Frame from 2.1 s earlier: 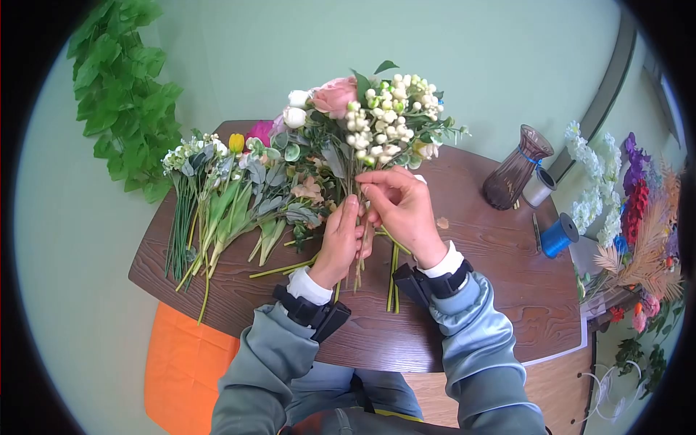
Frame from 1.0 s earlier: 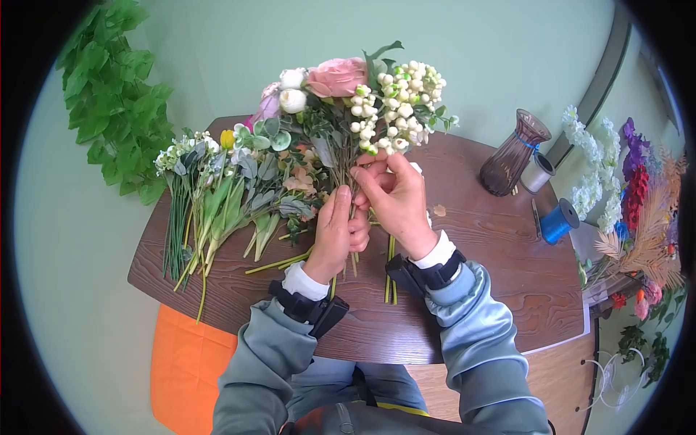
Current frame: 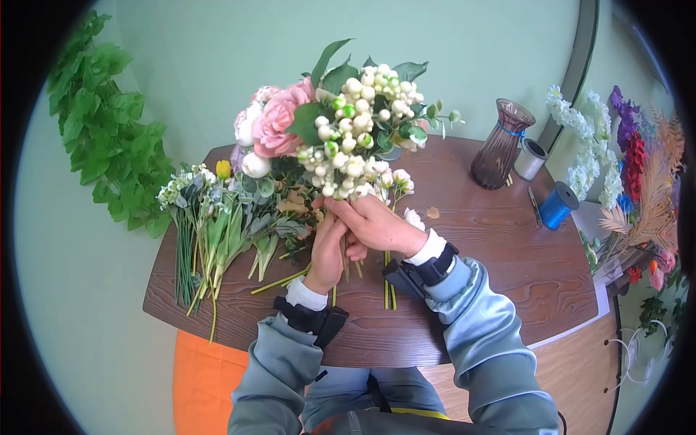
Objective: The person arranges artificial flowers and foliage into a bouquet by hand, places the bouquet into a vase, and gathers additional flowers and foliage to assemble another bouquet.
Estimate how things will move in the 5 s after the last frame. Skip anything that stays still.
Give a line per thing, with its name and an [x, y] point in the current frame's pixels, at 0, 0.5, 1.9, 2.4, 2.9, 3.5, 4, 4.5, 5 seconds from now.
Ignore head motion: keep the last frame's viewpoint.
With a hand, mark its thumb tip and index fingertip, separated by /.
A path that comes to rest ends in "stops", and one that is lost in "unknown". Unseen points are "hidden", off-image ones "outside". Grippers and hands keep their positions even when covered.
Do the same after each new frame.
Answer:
mixed flower bouquet: [343, 141] [347, 140] [269, 144] [251, 140] [255, 138] [252, 138] [240, 144] [271, 135] [280, 132]
green fern sprig: hidden hidden [329, 149] [329, 149] [317, 153] [316, 150] [320, 95] [319, 87] [346, 85]
pale pink peony stem: hidden hidden [348, 186] [338, 199] [326, 206] stops
left hand: [339, 213]/[358, 210] [342, 214]/[353, 201] [290, 193]/[301, 195] [275, 192]/[288, 193] [282, 193]/[294, 193] [283, 193]/[293, 194] [276, 194]/[286, 199] [301, 195]/[311, 202] [305, 198]/[316, 201]
right hand: [335, 201]/[323, 209] [338, 202]/[328, 200] [368, 204]/[376, 210] [347, 200]/[348, 196] [323, 202]/[335, 193] [334, 177]/[338, 189] [351, 164]/[348, 168] [332, 191]/[329, 192] [328, 196]/[332, 194]

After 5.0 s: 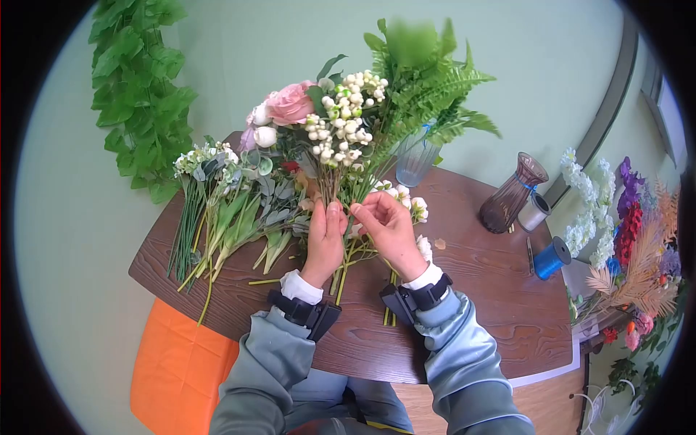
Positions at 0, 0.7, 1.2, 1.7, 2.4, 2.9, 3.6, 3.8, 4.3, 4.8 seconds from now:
mixed flower bouquet: [323, 136] [327, 135] [288, 127] [265, 126] [284, 129] [292, 129] [286, 131] [309, 131] [349, 143] [348, 145]
green fern sprig: [411, 114] [423, 107] [380, 116] [329, 176] [350, 180] stops
pale pink peony stem: [346, 217] [346, 217] [346, 217] [346, 217] [360, 221] [359, 222] [390, 162] [381, 149] [383, 161] [378, 162]
left hand: [332, 204]/[341, 210] [336, 204]/[343, 209] [303, 193]/[309, 204] [291, 192]/[302, 194] [304, 194]/[316, 197] [307, 195]/[318, 198] [305, 195]/[318, 200] [322, 199]/[332, 206] [350, 212]/[361, 218] [351, 212]/[363, 217]
right hand: [356, 208]/[359, 207] [365, 201]/[371, 201] [369, 202]/[375, 202] [349, 219]/[350, 220] [365, 225]/[367, 221] [357, 218]/[357, 221] [372, 190]/[376, 184] [362, 199]/[366, 188] stops

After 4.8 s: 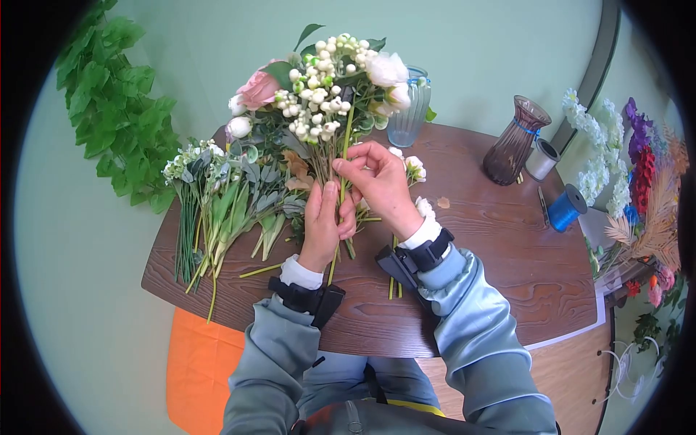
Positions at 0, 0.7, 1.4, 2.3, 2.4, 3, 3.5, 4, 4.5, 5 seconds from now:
mixed flower bouquet: [315, 114] [332, 109] [350, 111] hidden hidden [309, 110] [300, 112] [312, 112] [337, 115] [345, 116]
pale pink peony stem: [349, 125] [355, 119] [362, 125] hidden hidden [304, 122] [294, 124] [307, 127] [338, 130] [345, 132]
pale pink peony stem: [395, 228] [395, 228] [395, 228] [395, 228] [399, 214] [397, 215] [391, 155] [365, 138] [373, 139] [374, 134]
left hand: [331, 183]/[346, 186] [329, 184]/[346, 192] [348, 190]/[360, 186] unknown
right hand: [339, 164]/[346, 157] [336, 171]/[330, 186] [340, 175]/[326, 181] [391, 187]/[402, 196] [391, 198]/[404, 203] [399, 207]/[408, 200] [392, 145]/[398, 163] [357, 146]/[368, 156] [363, 149]/[376, 161] [365, 143]/[378, 156]

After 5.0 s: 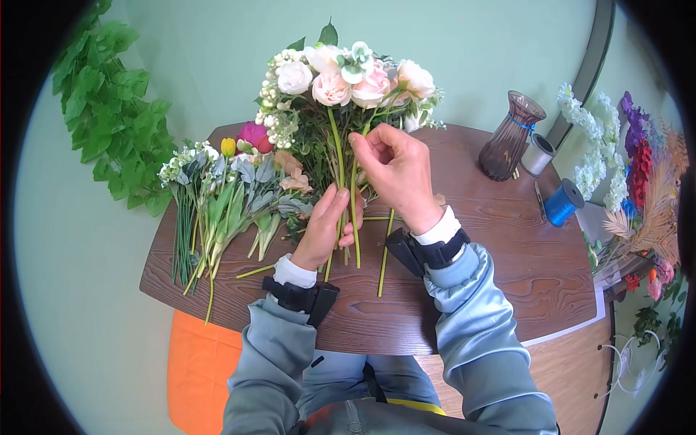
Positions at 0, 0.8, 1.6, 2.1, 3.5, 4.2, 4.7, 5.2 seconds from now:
mixed flower bouquet: [337, 114] [339, 113] [324, 115] [338, 119] hidden [299, 113] [309, 113] [334, 115]
pale pink peony stem: [335, 128] [338, 130] [310, 132] [324, 138] hidden [289, 135] [296, 137] [320, 142]
pale pink peony stem: [365, 130] [366, 131] [321, 130] [339, 142] hidden [178, 177] [222, 156] [281, 149]
pale pink peony stem: [391, 217] [391, 217] [391, 217] [391, 217] [386, 138] [333, 146] [354, 137] [372, 138]
right hand: [358, 141]/[371, 153] [362, 139]/[376, 150] [339, 162]/[340, 181] [342, 177]/[329, 199] [401, 134]/[405, 147] [353, 141]/[363, 152] [362, 133]/[370, 147] [374, 131]/[381, 143]

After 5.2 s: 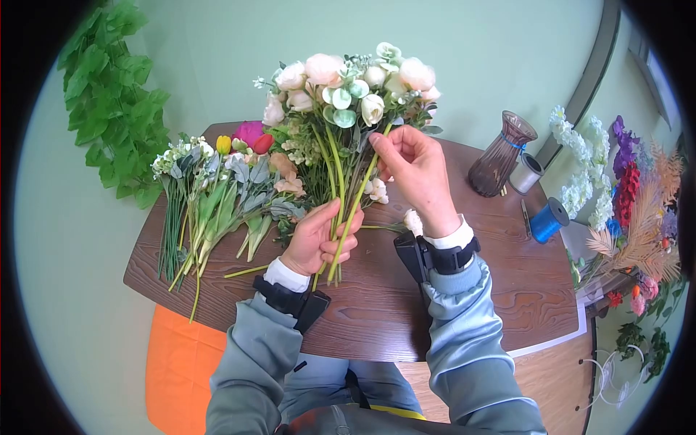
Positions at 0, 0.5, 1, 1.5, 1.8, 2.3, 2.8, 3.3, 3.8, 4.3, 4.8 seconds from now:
mixed flower bouquet: [337, 122] [347, 125] [349, 127] [335, 118] [349, 124] [337, 126] [332, 124] [337, 125] [331, 122] [324, 121] [311, 123]
pale pink peony stem: [322, 147] [329, 149] [330, 151] [313, 153] [322, 150] [319, 161] hidden hidden hidden hidden hidden
pale pink peony stem: [380, 147] [378, 153] [374, 155] [371, 142] [394, 156] [381, 148] [356, 151] [362, 151] [351, 147] [344, 145] [322, 137]
pale pink peony stem: [386, 227] [386, 227] [386, 227] [386, 227] [386, 227] [386, 227] [386, 227] [386, 227] [386, 227] [365, 230] [383, 214]
left hand: [335, 199]/[359, 209] [347, 203]/[365, 217] [350, 207]/[365, 222] [337, 198]/[349, 210] [349, 206]/[359, 224] [360, 217]/[360, 227] [339, 218]/[337, 218] [340, 194]/[346, 212] [333, 189]/[340, 205] [330, 187]/[336, 205] [317, 184]/[329, 202]
right hand: [375, 140]/[381, 153] [376, 142]/[382, 154] [374, 144]/[380, 155] [349, 162]/[361, 186] [332, 194]/[333, 201] [328, 180]/[320, 195] [319, 191]/[319, 206] [333, 182]/[325, 196] [379, 231]/[378, 218] [378, 226]/[377, 218] [403, 214]/[400, 210]

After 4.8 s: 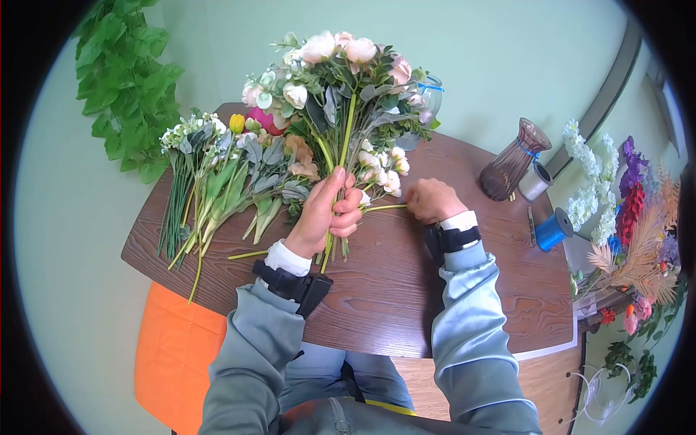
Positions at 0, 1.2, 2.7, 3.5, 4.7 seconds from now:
mixed flower bouquet: [337, 107] [327, 111] [359, 120] [357, 115] [383, 121]
pale pink peony stem: [349, 122] [340, 123] [378, 138] [379, 134] hidden
pale pink peony stem: [402, 206] [426, 146] [399, 147] [400, 149] [418, 154]
left hand: [337, 170]/[348, 189] [333, 168]/[346, 186] [364, 186]/[374, 217] [359, 183]/[374, 199] [367, 208]/[377, 209]
right hand: [416, 208]/[412, 205] [432, 127]/[427, 118] [396, 139]/[402, 142] [390, 142]/[397, 146] [364, 172]/[341, 190]

